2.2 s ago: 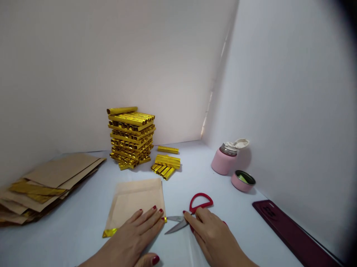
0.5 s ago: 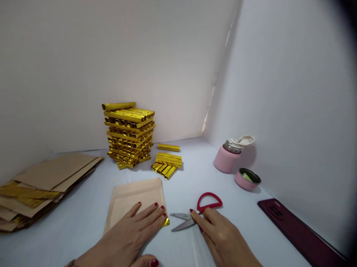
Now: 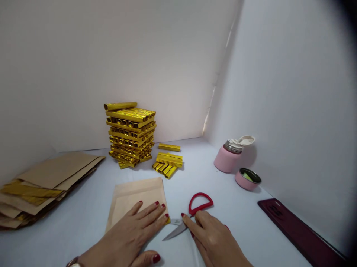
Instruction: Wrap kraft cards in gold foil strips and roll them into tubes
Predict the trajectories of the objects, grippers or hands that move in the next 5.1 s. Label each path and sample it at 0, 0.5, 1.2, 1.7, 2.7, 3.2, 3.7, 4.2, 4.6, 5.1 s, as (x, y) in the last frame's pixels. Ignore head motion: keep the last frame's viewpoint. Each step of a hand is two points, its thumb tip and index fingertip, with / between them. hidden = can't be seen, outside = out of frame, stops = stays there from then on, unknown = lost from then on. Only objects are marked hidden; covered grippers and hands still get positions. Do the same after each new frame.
red-handled scissors: (190, 220) (189, 221) (189, 222) (186, 221) (187, 223) (184, 222) (180, 223) (184, 227) (192, 218) (180, 222)
narrow gold foil strip: (168, 220) (168, 220) hidden hidden (165, 220) (164, 220) (164, 220) (164, 219) (160, 220) (156, 223)
right hand: (198, 231)/(182, 216) (197, 232)/(182, 217) (197, 233)/(180, 220) (195, 235)/(177, 222) (195, 233)/(178, 221) (194, 236)/(176, 223) (191, 238)/(173, 224) (194, 238)/(176, 226) (202, 227)/(184, 213) (189, 237)/(172, 222)

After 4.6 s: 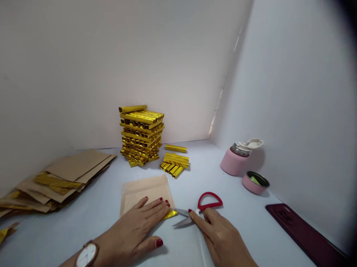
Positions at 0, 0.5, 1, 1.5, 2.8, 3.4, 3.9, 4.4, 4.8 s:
red-handled scissors: (197, 216) (186, 219) (183, 220) (184, 216) (183, 217) (180, 218) (179, 219) stops
narrow gold foil strip: (168, 215) (164, 217) (160, 219) (163, 214) (166, 212) hidden hidden (166, 213) (159, 217)
right hand: (207, 225)/(190, 211) (195, 233)/(178, 218) (193, 235)/(175, 221) (191, 228)/(173, 215) (191, 230)/(175, 216) (189, 232)/(171, 219) (190, 232)/(171, 219) stops

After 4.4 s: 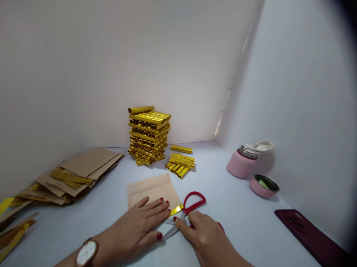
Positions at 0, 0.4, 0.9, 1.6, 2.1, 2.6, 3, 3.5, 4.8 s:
red-handled scissors: (184, 220) (181, 222) (177, 221) (177, 228) (171, 225) (173, 225) (169, 222) (172, 227) (159, 229)
narrow gold foil strip: (173, 212) (165, 216) (164, 215) (165, 217) stops
left hand: (161, 237)/(174, 212) (144, 224)/(164, 218) (143, 225)/(166, 218) (145, 225)/(164, 219) (145, 224)/(164, 218) (143, 224)/(160, 218) (143, 223)/(163, 216) (144, 224)/(160, 218) (139, 226)/(157, 222)
right hand: (193, 234)/(175, 220) (193, 233)/(175, 220) (186, 232)/(171, 219) (187, 230)/(173, 222) (183, 230)/(168, 222) (186, 229)/(171, 222) (181, 230)/(166, 221) (185, 231)/(169, 223) (176, 232)/(161, 225)

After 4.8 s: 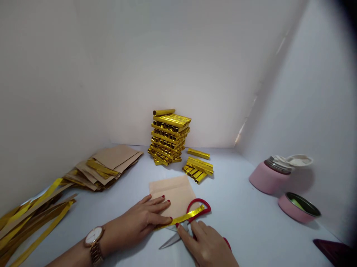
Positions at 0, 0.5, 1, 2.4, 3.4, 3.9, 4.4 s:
red-handled scissors: (186, 228) (187, 230) (180, 229) (253, 210) (249, 209) stops
narrow gold foil strip: (181, 219) (180, 220) (179, 218) (179, 220) (186, 224) (29, 205) hidden
left hand: (159, 222)/(176, 222) (157, 223)/(174, 224) (156, 222)/(173, 225) (156, 222)/(171, 225) (173, 226)/(175, 233) (23, 214)/(36, 214) (82, 215)/(83, 189)
right hand: (195, 236)/(179, 225) (192, 239)/(179, 228) (186, 238)/(173, 227) (239, 208)/(232, 201) unknown

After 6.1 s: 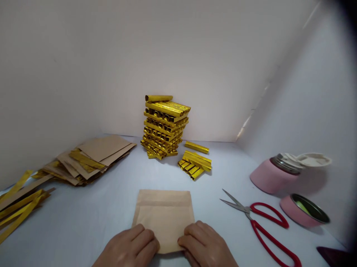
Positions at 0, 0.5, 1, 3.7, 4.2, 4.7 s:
kraft card with gold foil backing: (163, 220) (165, 216) (164, 216) (173, 224) (175, 228) (171, 232)
left hand: (159, 257)/(162, 250) (142, 230)/(148, 233) (140, 232)/(145, 228) (161, 254)/(168, 216) (163, 254)/(167, 246) (152, 259)/(164, 224)
right hand: (186, 238)/(181, 249) (191, 230)/(191, 242) (192, 228)/(196, 241) unknown

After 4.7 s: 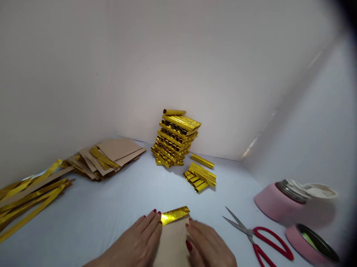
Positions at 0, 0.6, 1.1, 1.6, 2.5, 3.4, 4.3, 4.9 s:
kraft card with gold foil backing: (174, 239) (167, 243) (165, 242) (166, 247) (166, 237) (166, 234) stops
left hand: (154, 262)/(168, 230) outside/(159, 227) (144, 238)/(156, 221) outside/(157, 234) unknown

